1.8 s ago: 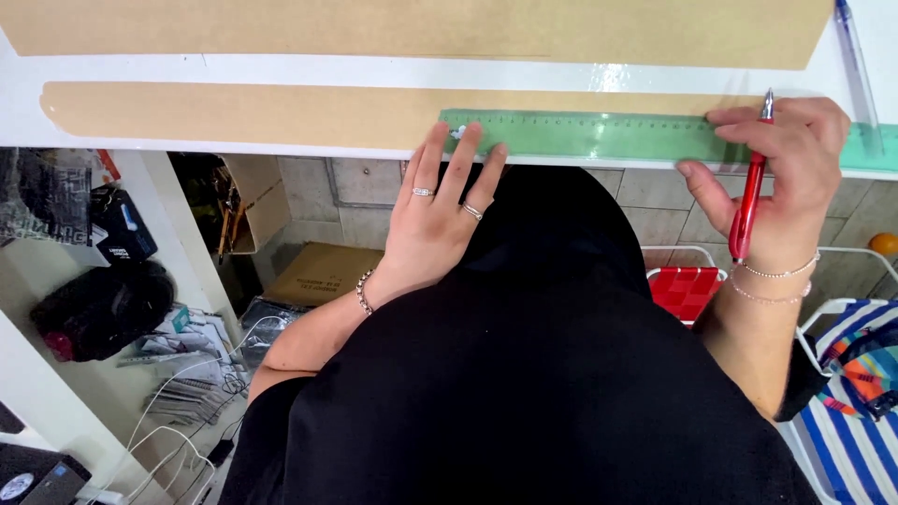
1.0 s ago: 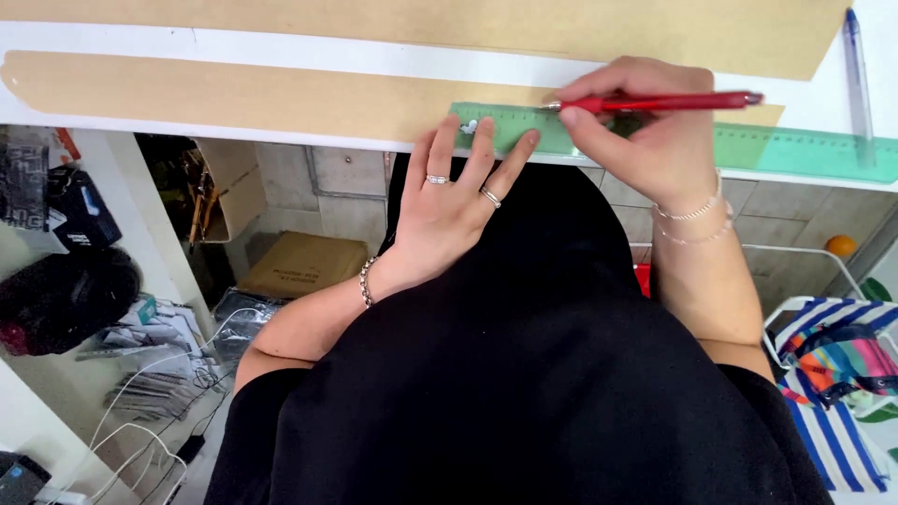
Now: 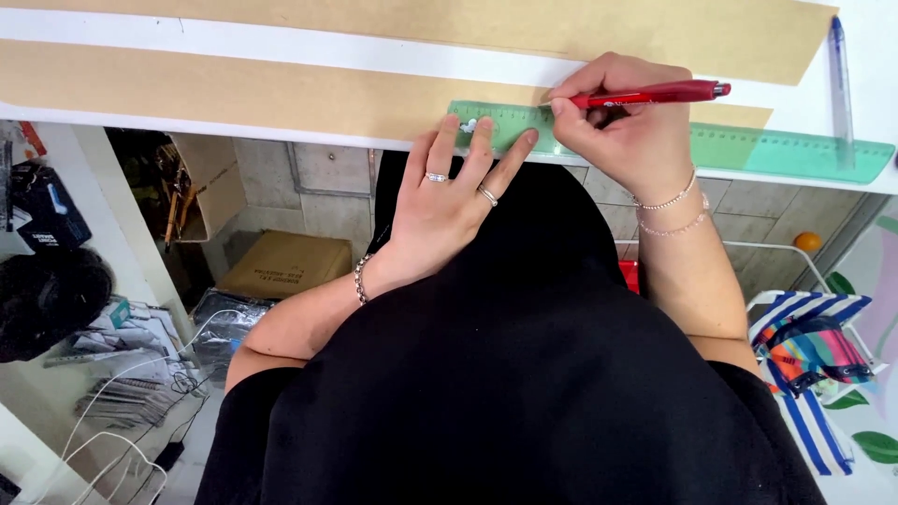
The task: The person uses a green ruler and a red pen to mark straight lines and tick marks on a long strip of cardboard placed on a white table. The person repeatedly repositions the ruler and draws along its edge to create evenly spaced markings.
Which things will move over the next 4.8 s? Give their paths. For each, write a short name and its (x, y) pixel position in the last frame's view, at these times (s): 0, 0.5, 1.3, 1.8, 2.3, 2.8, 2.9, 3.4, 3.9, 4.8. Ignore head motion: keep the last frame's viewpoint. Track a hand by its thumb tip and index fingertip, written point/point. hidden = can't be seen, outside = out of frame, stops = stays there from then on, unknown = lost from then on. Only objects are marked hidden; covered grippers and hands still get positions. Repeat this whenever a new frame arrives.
green ruler: (672, 143) (674, 144) (678, 139) (676, 139) (675, 140) (675, 139) (673, 140) (674, 140) (689, 142) (760, 158)
red pen: (638, 95) (637, 97) (642, 90) (641, 92) (648, 87) (645, 85) (643, 86) (644, 89) (763, 139) (809, 200)
left hand: (486, 154)/(530, 133) (486, 151)/(530, 134) (484, 152)/(533, 130) (484, 151)/(532, 130) (484, 151)/(531, 132) (484, 150)/(532, 132) (481, 150)/(532, 131) (484, 151)/(533, 131) (494, 151)/(535, 129) (489, 204)/(514, 157)
right hand: (555, 98)/(557, 101) (555, 97)/(555, 100) (561, 88)/(560, 90) (560, 90)/(559, 92) (563, 84)/(565, 89) (564, 80)/(565, 83) (564, 79)/(565, 82) (563, 81)/(562, 83) (717, 97)/(689, 96) (764, 163)/(802, 156)

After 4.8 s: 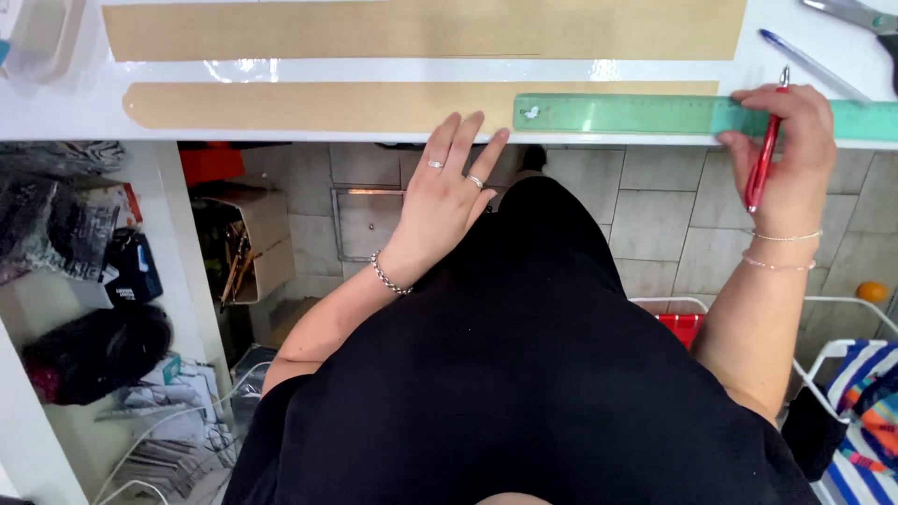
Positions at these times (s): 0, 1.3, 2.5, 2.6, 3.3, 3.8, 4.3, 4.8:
green ruler: (716, 116) (733, 100) (742, 101) (743, 102) (726, 112) stops
red pen: (768, 143) (795, 128) (796, 124) (797, 125) (697, 76) (667, 58) stops
left hand: (494, 188)/(505, 130) (548, 143)/(544, 102) (548, 151)/(565, 109) (550, 151)/(565, 110) (564, 150)/(591, 110) (564, 157)/(590, 109) (561, 150)/(588, 110) (560, 146)/(589, 110)
right hand: (720, 120)/(749, 107) (731, 125)/(762, 101) (734, 121)/(762, 98) (736, 122)/(764, 97) (635, 77)/(630, 76) (612, 76)/(629, 82) stops

